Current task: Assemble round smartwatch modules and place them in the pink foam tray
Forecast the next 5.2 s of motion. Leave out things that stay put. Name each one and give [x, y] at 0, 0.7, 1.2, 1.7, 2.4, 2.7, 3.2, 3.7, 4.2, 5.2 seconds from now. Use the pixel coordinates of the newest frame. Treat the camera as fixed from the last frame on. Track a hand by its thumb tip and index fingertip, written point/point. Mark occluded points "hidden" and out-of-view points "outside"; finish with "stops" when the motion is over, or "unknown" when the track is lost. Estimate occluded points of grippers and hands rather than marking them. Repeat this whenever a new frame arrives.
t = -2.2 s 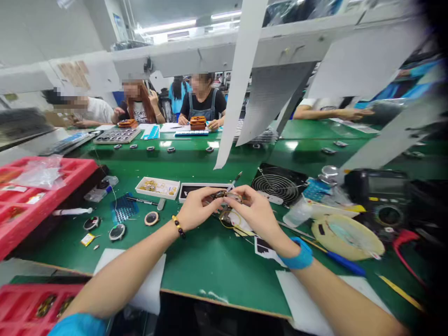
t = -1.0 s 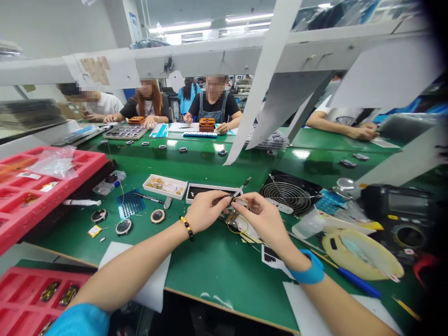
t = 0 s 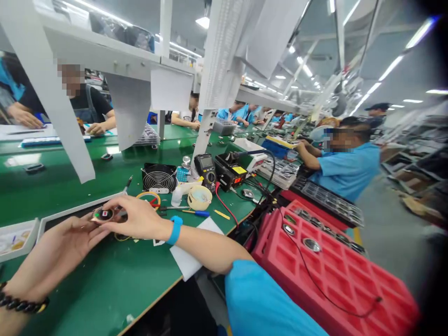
left hand: [93, 220]/[99, 215] [105, 212]/[112, 209] [110, 214]/[112, 215] [111, 217]/[111, 213] [111, 223]/[103, 203] [106, 219]/[99, 197] [104, 219]/[104, 196] [96, 218]/[95, 198] [98, 220]/[99, 201] [100, 219]/[97, 201]
right hand: [99, 228]/[104, 210] [101, 230]/[103, 206] [104, 228]/[100, 207] [99, 231]/[99, 211] [100, 219]/[106, 211] [106, 207]/[100, 212] [108, 209]/[100, 207] [104, 210]/[107, 203] [104, 206]/[112, 213] [101, 215]/[106, 210]

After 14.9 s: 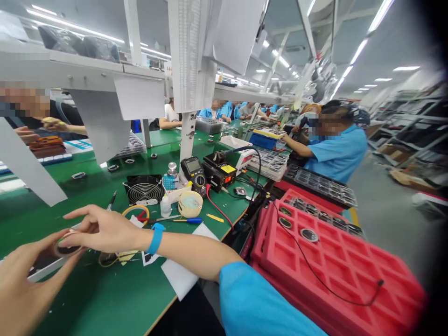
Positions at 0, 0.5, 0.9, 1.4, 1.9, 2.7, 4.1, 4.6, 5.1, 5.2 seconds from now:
round smartwatch module: [68, 243] [74, 238] [69, 238] [65, 238] [70, 238] [70, 239] [68, 239] [81, 243] [97, 248] [98, 245]
thin black cable: [316, 275] [316, 275] [316, 275] [316, 275] [316, 275] [316, 275] [316, 275] [316, 275] [324, 282] [321, 289]
right hand: [62, 243]/[65, 218] [65, 249]/[73, 216] [61, 240]/[70, 222] [74, 220]/[55, 239] [74, 224]/[59, 242] [75, 224]/[57, 233] [70, 222]/[58, 246] [223, 242]/[211, 242] [379, 280]/[384, 291] [352, 253]/[345, 251]

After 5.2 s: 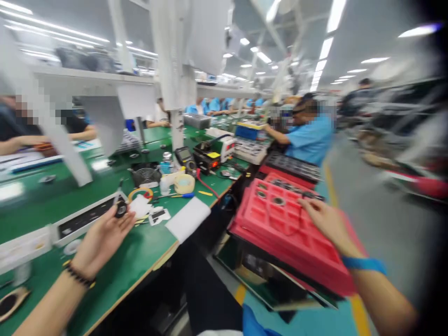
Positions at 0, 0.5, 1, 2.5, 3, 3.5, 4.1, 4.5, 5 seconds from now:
round smartwatch module: [121, 208] [124, 207] [125, 213] hidden hidden [208, 226] stops
thin black cable: [280, 230] [257, 214] [234, 199] hidden hidden hidden hidden hidden hidden
left hand: [118, 211]/[128, 209] [118, 207]/[128, 205] [122, 212]/[132, 208] [215, 236]/[217, 223] unknown
right hand: [299, 203]/[297, 205] [165, 198]/[169, 200] [210, 206]/[207, 200] unknown

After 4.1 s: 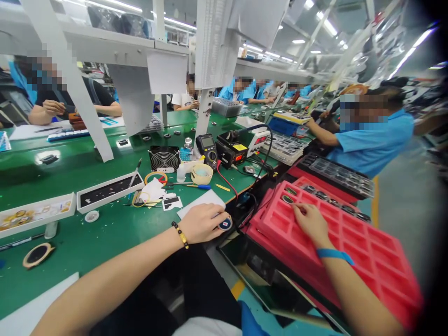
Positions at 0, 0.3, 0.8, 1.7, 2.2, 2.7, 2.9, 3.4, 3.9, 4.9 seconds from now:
thin black cable: hidden hidden hidden hidden hidden [258, 204] [270, 202] stops
right hand: [294, 207]/[292, 206] [293, 208]/[293, 206] [293, 208]/[292, 206] [292, 208]/[292, 206] [293, 209]/[293, 206] [272, 209]/[266, 201] [243, 220]/[234, 208] [241, 215]/[238, 212] [244, 219]/[237, 218] [241, 217]/[230, 215]

